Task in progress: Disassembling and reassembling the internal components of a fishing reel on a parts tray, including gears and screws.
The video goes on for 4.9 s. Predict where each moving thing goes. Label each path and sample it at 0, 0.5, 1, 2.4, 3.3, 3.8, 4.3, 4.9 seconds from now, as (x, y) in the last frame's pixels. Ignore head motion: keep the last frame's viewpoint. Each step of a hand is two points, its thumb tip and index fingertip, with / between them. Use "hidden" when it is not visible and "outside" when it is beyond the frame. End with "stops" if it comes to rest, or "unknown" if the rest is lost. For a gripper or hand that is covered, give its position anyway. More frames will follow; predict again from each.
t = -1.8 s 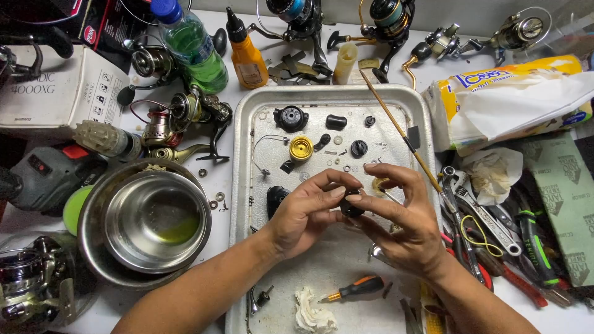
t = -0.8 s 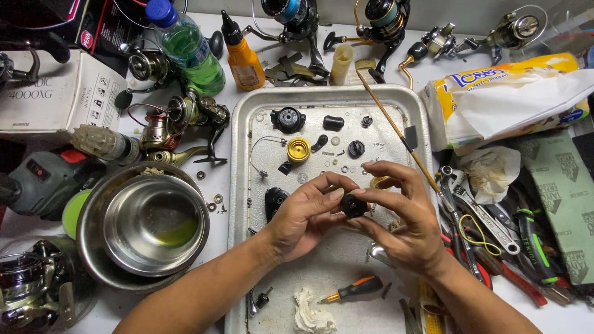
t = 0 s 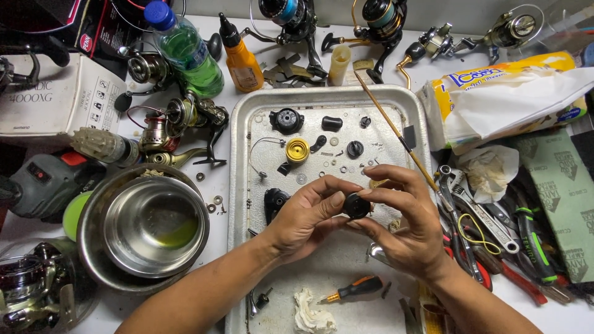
round black reel part: (356, 205) (357, 207) (359, 201) (357, 200) (357, 195) (360, 202) (364, 217) (364, 228)
left hand: (343, 199)/(354, 191) (342, 201)/(356, 192) (347, 198)/(366, 188) (350, 200)/(357, 193) (348, 195)/(350, 192) (353, 203)/(356, 200) (361, 219)/(362, 208) (363, 233)/(361, 222)
right hand: (358, 223)/(366, 194) (355, 224)/(368, 196) (353, 212)/(371, 190) (366, 197)/(367, 199) (367, 198)/(365, 197) (369, 202)/(373, 202) (370, 213)/(373, 214) (371, 225)/(372, 224)

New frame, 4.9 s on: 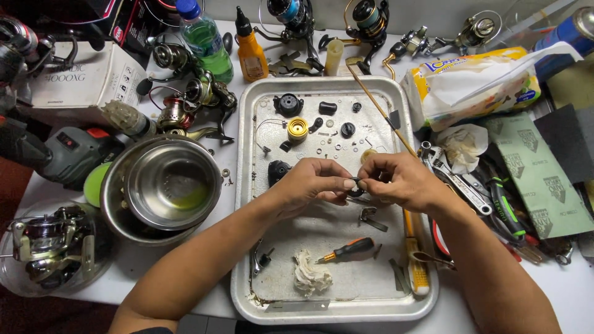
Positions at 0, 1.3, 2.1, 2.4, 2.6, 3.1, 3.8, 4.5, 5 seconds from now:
round black reel part: (355, 186) (348, 174) (347, 172) (348, 169) (347, 166) (348, 167) (347, 169) (347, 163) (346, 163)
left hand: (354, 184)/(353, 181) (348, 174)/(344, 171) (345, 165)/(344, 167) (344, 164)/(343, 163) (343, 163)/(341, 160) (343, 161)/(342, 162) (343, 161)/(342, 164) (343, 158)/(342, 159) (340, 157)/(341, 158)
right hand: (362, 185)/(363, 185) (376, 189)/(381, 183) (367, 177)/(367, 176) (364, 173)/(362, 172) (357, 167)/(356, 166) (352, 169)/(349, 172) (351, 164)/(348, 171) (355, 166)/(352, 168) (367, 160)/(366, 151)

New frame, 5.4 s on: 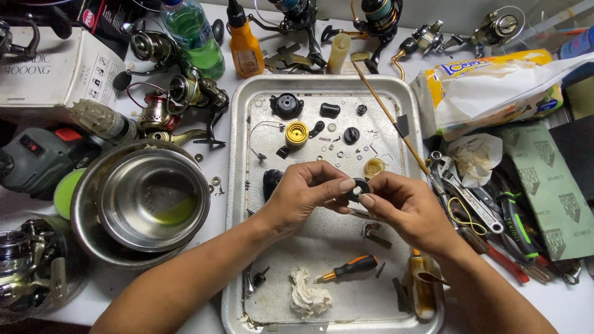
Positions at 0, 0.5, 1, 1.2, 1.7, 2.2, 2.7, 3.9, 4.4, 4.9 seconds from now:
round black reel part: (358, 190) (360, 197) (350, 184) stops
black and orange screwdriver: (351, 267) (351, 267) (351, 267) (351, 267) (351, 267) (380, 247) (400, 211) (389, 207) stops
left hand: (350, 183)/(350, 183) (353, 188)/(354, 189) (348, 176)/(346, 177) (343, 176)/(342, 176) (343, 180)/(342, 179) (339, 178)/(338, 175) (344, 178)/(342, 177) stops
right hand: (363, 198)/(361, 202) (370, 189)/(366, 203) (382, 179)/(390, 189) (417, 185)/(411, 170) (366, 283)/(356, 252) (381, 266)/(387, 252) (397, 217)/(403, 203) (400, 213)/(390, 206) (402, 219)/(392, 206) (400, 219)/(392, 207)

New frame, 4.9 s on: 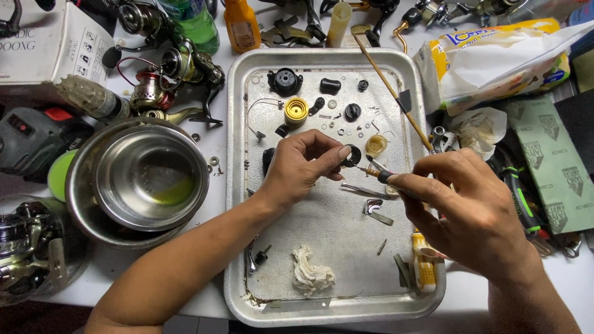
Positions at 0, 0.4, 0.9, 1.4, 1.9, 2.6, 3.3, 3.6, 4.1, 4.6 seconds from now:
right hand: (404, 190)/(396, 177) (401, 189)/(393, 175) (389, 201)/(395, 173) (386, 197)/(407, 176) (382, 198)/(399, 183) (384, 189)/(421, 193) (389, 189)/(410, 177) (380, 192)/(412, 182) (387, 188)/(408, 179) (381, 189)/(405, 196)

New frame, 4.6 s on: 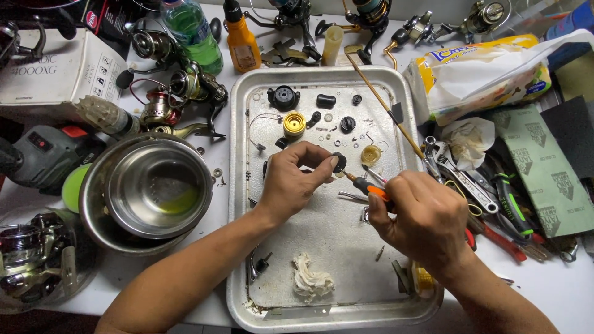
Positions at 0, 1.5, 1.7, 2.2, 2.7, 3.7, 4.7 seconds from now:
round black reel part: (338, 162) (333, 158) (334, 160) (330, 155) (329, 156) (331, 149) (358, 183)
black and orange screwdriver: (374, 190) (372, 187) (374, 187) (370, 184) (370, 183) (353, 206) (344, 232)
left hand: (336, 162)/(332, 161) (331, 157)/(326, 156) (334, 157)/(328, 157) (330, 154)/(325, 152) (331, 155)/(325, 155) (325, 143)/(326, 145) (352, 173)/(353, 171)
right hand: (373, 194)/(396, 200) (366, 197)/(388, 183) (366, 192)/(392, 199) (364, 192)/(388, 186) (365, 189)/(391, 192) (363, 202)/(367, 197) (359, 194)/(361, 167)

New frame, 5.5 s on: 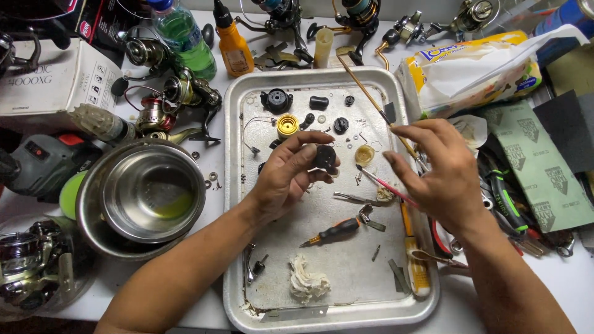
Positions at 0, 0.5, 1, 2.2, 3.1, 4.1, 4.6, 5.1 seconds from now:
round black reel part: (323, 158) (312, 155) (310, 156) (314, 159) (316, 161) (330, 170) (329, 173) (329, 180)
pink-handled small brush: (390, 188) (384, 186) (403, 146) (397, 135) (407, 135) (381, 211) (378, 220) (370, 224)
left hand: (312, 146)/(329, 136) (300, 139)/(323, 142) (299, 141)/(321, 143) (302, 141)/(326, 144) (305, 144)/(328, 146) (324, 162)/(334, 159) (323, 160)/(336, 161) (325, 162)/(343, 172)
right hand: (387, 152)/(394, 127) (384, 192)/(403, 188) (406, 163)/(408, 145) (385, 138)/(374, 136) (400, 136)/(390, 133) (374, 216)/(363, 197) (370, 220)/(359, 206) (367, 224)/(353, 212)

